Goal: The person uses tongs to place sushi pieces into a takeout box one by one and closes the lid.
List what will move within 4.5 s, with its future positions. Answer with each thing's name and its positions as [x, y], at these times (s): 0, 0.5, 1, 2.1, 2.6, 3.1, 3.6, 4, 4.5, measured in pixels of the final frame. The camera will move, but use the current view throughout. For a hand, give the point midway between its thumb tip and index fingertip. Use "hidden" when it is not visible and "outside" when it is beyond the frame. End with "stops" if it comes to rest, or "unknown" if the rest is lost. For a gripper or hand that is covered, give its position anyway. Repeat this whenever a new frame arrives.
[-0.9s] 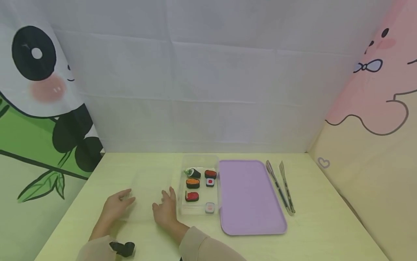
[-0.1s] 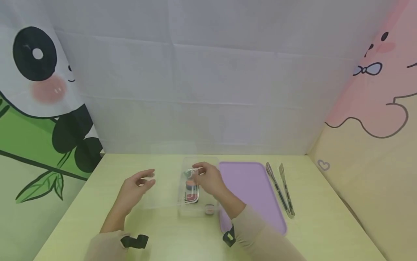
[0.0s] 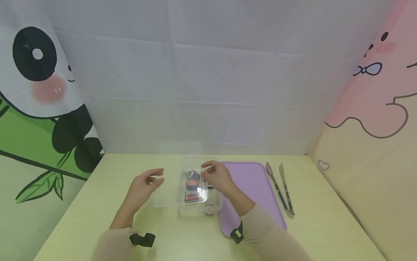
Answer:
clear plastic box lid: [182, 174] [208, 174] [212, 166] [210, 165] [205, 178] [201, 180] [200, 180] [199, 182] [199, 184]
left hand: [158, 174] [183, 171] [185, 163] [184, 161] [181, 168] [178, 170] [176, 169] [175, 175] [179, 184]
right hand: [195, 170] [221, 170] [228, 164] [225, 161] [219, 167] [215, 168] [213, 169] [211, 175] [207, 181]

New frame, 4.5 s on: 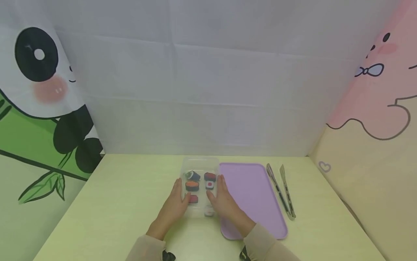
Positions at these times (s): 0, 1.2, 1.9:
left hand: [179, 185] [187, 177] unknown
right hand: [208, 182] [208, 170] unknown

